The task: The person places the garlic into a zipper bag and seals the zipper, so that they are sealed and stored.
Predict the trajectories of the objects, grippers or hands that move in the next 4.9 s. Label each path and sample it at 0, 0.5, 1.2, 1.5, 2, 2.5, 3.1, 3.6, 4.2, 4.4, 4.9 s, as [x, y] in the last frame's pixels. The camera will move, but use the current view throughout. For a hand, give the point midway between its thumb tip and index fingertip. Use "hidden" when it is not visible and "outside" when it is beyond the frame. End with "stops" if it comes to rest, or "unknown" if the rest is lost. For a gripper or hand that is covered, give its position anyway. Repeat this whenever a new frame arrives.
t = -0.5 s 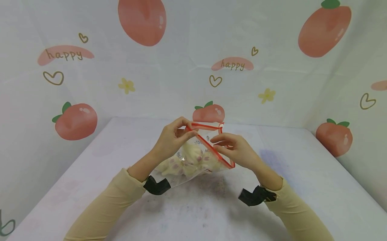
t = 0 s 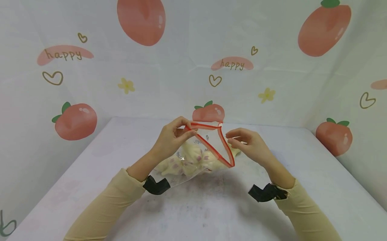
white garlic bulb with purple marks: [235, 150] [235, 150] [235, 150] [235, 150] [235, 150] [235, 150] [236, 145] [236, 145] [238, 143] [240, 142] [243, 140]
right hand: [226, 140] [237, 136] [241, 137] [241, 138] [239, 140] [235, 142] [234, 144] [233, 145] [236, 141] [238, 141] [240, 138]

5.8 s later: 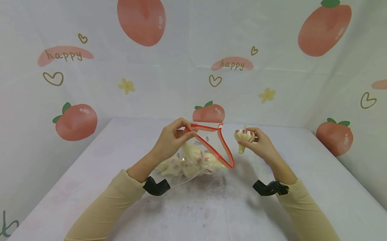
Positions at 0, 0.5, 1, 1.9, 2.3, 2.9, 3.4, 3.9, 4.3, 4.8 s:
white garlic bulb with purple marks: [244, 137] [244, 136] [242, 136] [234, 141] [230, 143] [225, 145] [222, 145] [218, 148] [217, 148] [210, 151]
right hand: [241, 136] [241, 134] [239, 134] [231, 142] [227, 145] [222, 146] [219, 146] [215, 148] [214, 148] [211, 149]

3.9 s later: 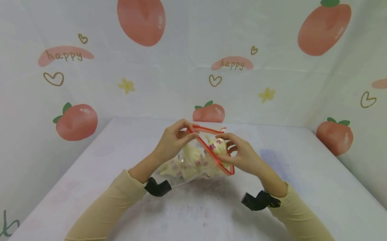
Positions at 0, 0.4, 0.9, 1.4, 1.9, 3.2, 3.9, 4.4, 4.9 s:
clear zipper bag with red seal: [192, 161] [192, 161] [192, 160] [192, 161] [192, 161] [192, 162] [188, 159] [194, 150] [203, 148]
white garlic bulb with purple marks: [218, 147] [217, 147] [210, 151] [201, 157] [201, 157] hidden hidden hidden hidden
left hand: [194, 135] [195, 136] [195, 136] [196, 136] [195, 137] [208, 145] [219, 175] [208, 169] [198, 163]
right hand: [215, 148] [213, 147] [211, 149] [210, 154] [219, 143] [219, 138] [223, 138] [235, 131] [244, 133]

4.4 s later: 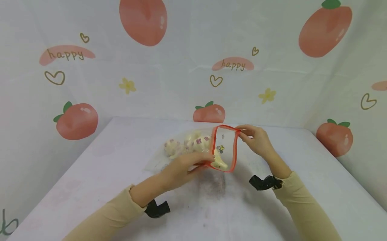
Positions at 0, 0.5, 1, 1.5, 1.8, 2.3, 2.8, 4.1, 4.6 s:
clear zipper bag with red seal: [195, 150] [203, 148] [202, 152] [202, 156] [202, 159] [202, 161] [201, 161] [198, 166] [197, 167]
left hand: [209, 169] [199, 163] [201, 170] [207, 185] [210, 200] [204, 204] [210, 203] [234, 132] [234, 132]
right hand: [236, 132] [244, 133] [245, 142] [247, 147] [249, 154] [249, 156] [245, 149] [238, 140] [235, 138]

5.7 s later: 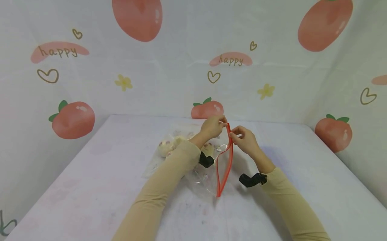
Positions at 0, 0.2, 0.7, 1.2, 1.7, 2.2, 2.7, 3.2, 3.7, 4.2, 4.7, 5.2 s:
left hand: [226, 124] [224, 123] [224, 123] [223, 123] [222, 123] [220, 122] [218, 120] [216, 119] [213, 117] [210, 115] [208, 114] [206, 112]
right hand: [229, 134] [229, 138] [229, 140] [229, 144] [229, 148] [227, 155] [226, 160] [224, 164] [223, 168] [222, 173] [221, 178] [222, 184]

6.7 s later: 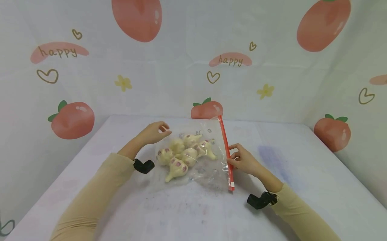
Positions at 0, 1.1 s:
clear zipper bag with red seal: [192, 156] [203, 157]
left hand: [168, 132] [169, 159]

